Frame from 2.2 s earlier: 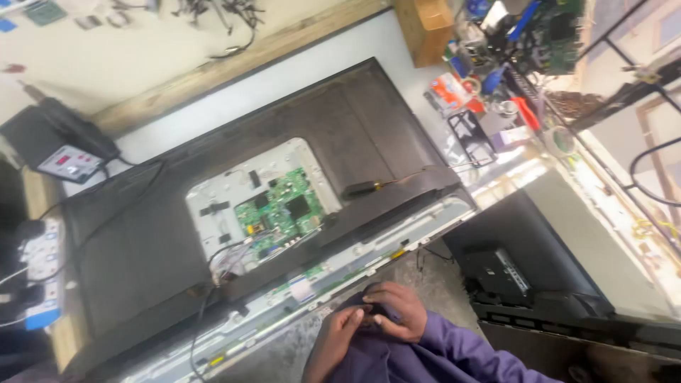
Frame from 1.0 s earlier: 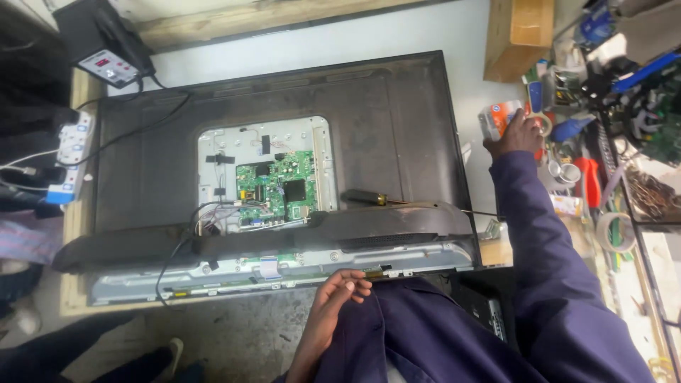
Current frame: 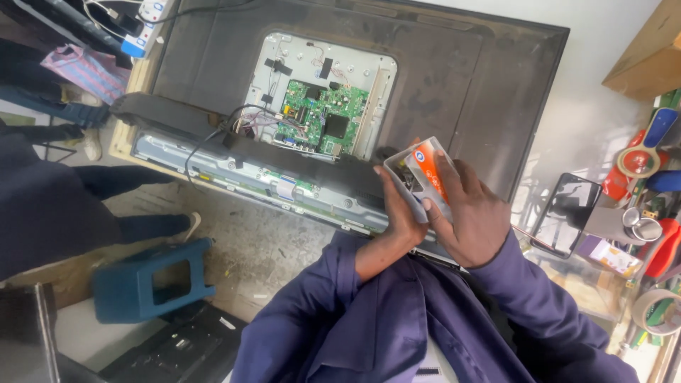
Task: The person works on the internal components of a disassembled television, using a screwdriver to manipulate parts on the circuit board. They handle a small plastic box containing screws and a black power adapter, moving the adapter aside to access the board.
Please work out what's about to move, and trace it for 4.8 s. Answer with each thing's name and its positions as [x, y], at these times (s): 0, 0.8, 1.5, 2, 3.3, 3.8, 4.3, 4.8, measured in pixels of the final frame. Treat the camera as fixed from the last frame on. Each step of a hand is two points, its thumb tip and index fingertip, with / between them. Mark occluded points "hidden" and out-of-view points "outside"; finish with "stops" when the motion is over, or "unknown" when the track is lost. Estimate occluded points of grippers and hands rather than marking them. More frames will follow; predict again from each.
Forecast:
small clear plastic box with orange label: [421, 179] [450, 163] [447, 114] [441, 116] stops
long screwdriver with black and yellow handle: [415, 166] [415, 166] [415, 166] [415, 166] [481, 160] [500, 150] [525, 137] [530, 117]
left hand: [369, 153]/[416, 143] [387, 149]/[417, 137] [413, 118]/[408, 103] [399, 109]/[401, 85] [406, 126]/[407, 106] [417, 146]/[413, 118] [418, 144]/[414, 116] [421, 145]/[416, 113]
right hand: [424, 201]/[438, 153] [524, 144]/[498, 148] [504, 101]/[484, 107] [498, 110]/[490, 115] [486, 156]/[488, 156] unknown

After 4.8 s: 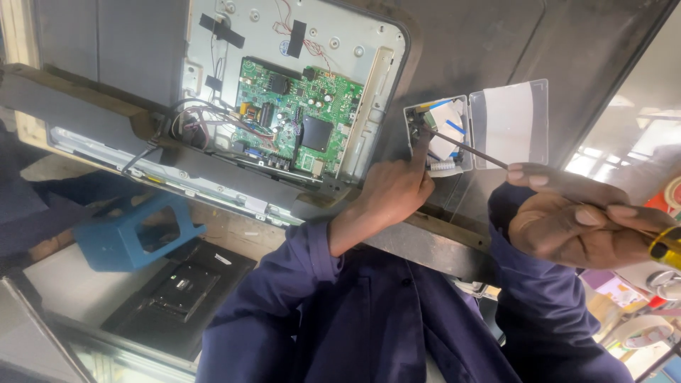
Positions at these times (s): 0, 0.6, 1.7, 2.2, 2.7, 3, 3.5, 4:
long screwdriver with black and yellow handle: [591, 207] [602, 218] [656, 290] [575, 299] [526, 304] [414, 370] [322, 375] outside
tiny silver screw: hidden hidden [430, 159] [416, 225] [328, 284] [287, 287] [229, 272] [212, 271]
left hand: [427, 174]/[424, 125] [425, 166]/[422, 145] [428, 166]/[441, 152] [412, 230]/[419, 219] [326, 290]/[330, 277] [281, 291]/[289, 279] [219, 277]/[236, 260] [206, 274]/[215, 264]
right hand: [600, 213]/[606, 203] outside/[659, 236] outside unknown

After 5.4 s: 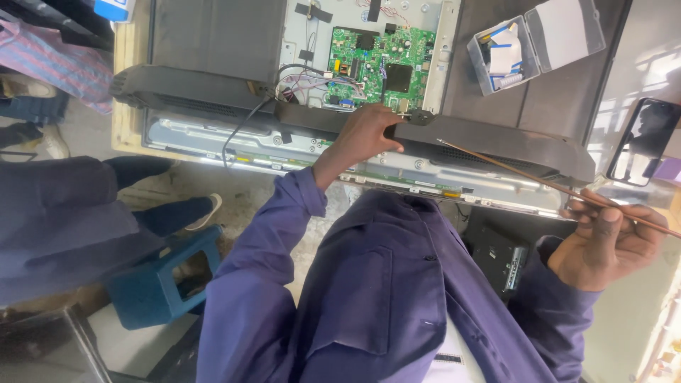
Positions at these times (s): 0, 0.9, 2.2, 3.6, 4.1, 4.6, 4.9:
long screwdriver with black and yellow handle: [601, 205] [577, 189] [490, 151] [466, 137] [464, 135] [416, 119] [433, 111]
long black plastic TV speaker cover: [356, 124] [356, 106] stops
tiny silver screw: [439, 140] [441, 142] [360, 136] [352, 137] [350, 136] [340, 137] [344, 140]
left hand: [404, 154]/[404, 125] [367, 138]/[363, 133] [371, 154]/[360, 128] stops
right hand: [614, 207]/[621, 210] [607, 198]/[608, 196] [478, 145]/[500, 149] [443, 134]/[458, 136] [437, 131]/[447, 135] [377, 129]/[377, 125] [377, 113]/[406, 136]

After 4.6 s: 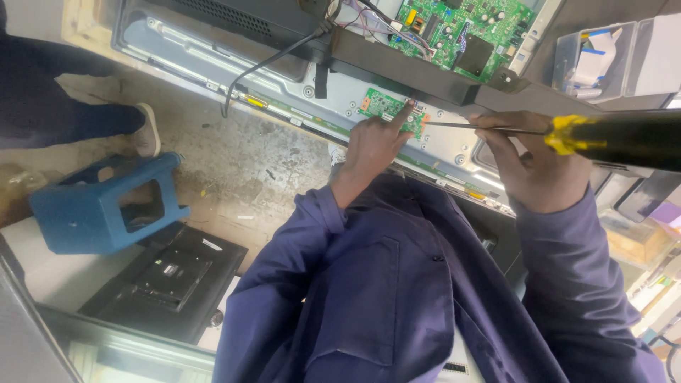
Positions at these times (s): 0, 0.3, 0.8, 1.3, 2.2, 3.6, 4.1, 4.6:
long screwdriver with black and yellow handle: [543, 133] [565, 128] [556, 126] [565, 135] [574, 174] [564, 164] [570, 166] [596, 171]
tiny silver screw: [426, 122] [426, 126] [424, 130] [424, 139] [419, 145] [418, 142] [428, 147] [438, 149]
right hand: [480, 127]/[483, 123] [485, 107]/[509, 145] [486, 115]/[498, 132] [505, 150]/[509, 103] outside/[646, 183] [663, 177]/[663, 133] outside outside

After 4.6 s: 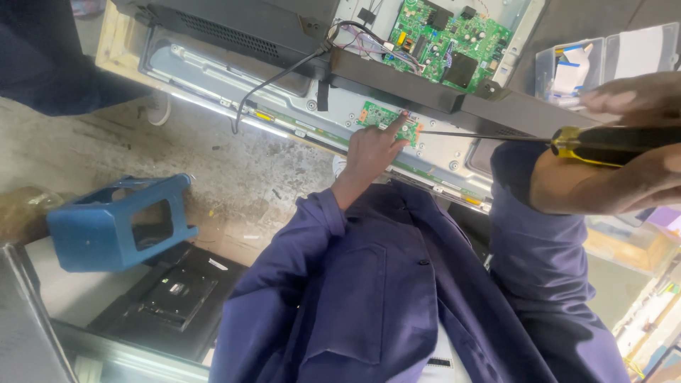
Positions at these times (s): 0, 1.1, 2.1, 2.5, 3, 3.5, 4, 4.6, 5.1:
long screwdriver with black and yellow handle: [555, 140] [679, 229] [677, 212] [673, 214] [578, 199] [520, 159] [494, 140] [458, 92] [442, 76]
tiny silver screw: hidden [479, 162] [487, 175] [466, 180] [399, 166] [367, 117] [342, 113] [340, 113] [338, 117]
left hand: [408, 143]/[404, 113] [500, 159]/[519, 125] [503, 186]/[507, 171] [477, 187]/[477, 182] [391, 167]/[399, 164] [362, 142]/[366, 140] [363, 130]/[363, 113] stops
right hand: outside/[659, 110] outside outside outside [592, 198]/[603, 196] [505, 149]/[521, 153] [454, 128]/[465, 130] [407, 101]/[406, 98] [383, 72]/[407, 107]

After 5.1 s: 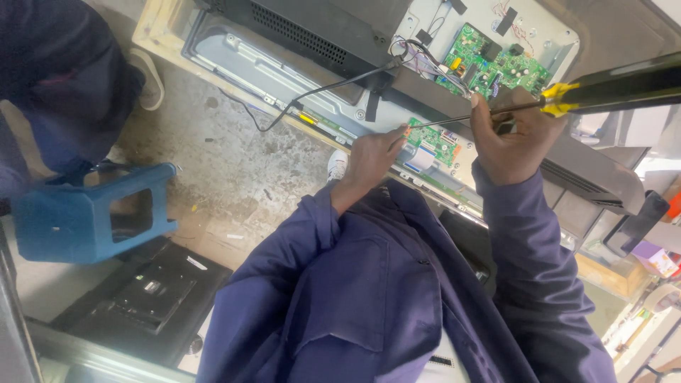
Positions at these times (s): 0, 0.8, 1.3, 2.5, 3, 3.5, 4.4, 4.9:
long screwdriver with black and yellow handle: [537, 104] [528, 117] [522, 112] [559, 143] [599, 279] outside [623, 232] [602, 225]
left hand: [401, 141]/[405, 126] [438, 131]/[447, 114] [443, 131]/[450, 117] [356, 144]/[390, 134] [402, 169]/[418, 141] [428, 214]/[423, 215] [362, 255]/[360, 257] [351, 248]/[349, 252]
right hand: [474, 92]/[492, 128] [466, 105]/[487, 123] [474, 110]/[487, 120] [652, 162]/[623, 156] unknown

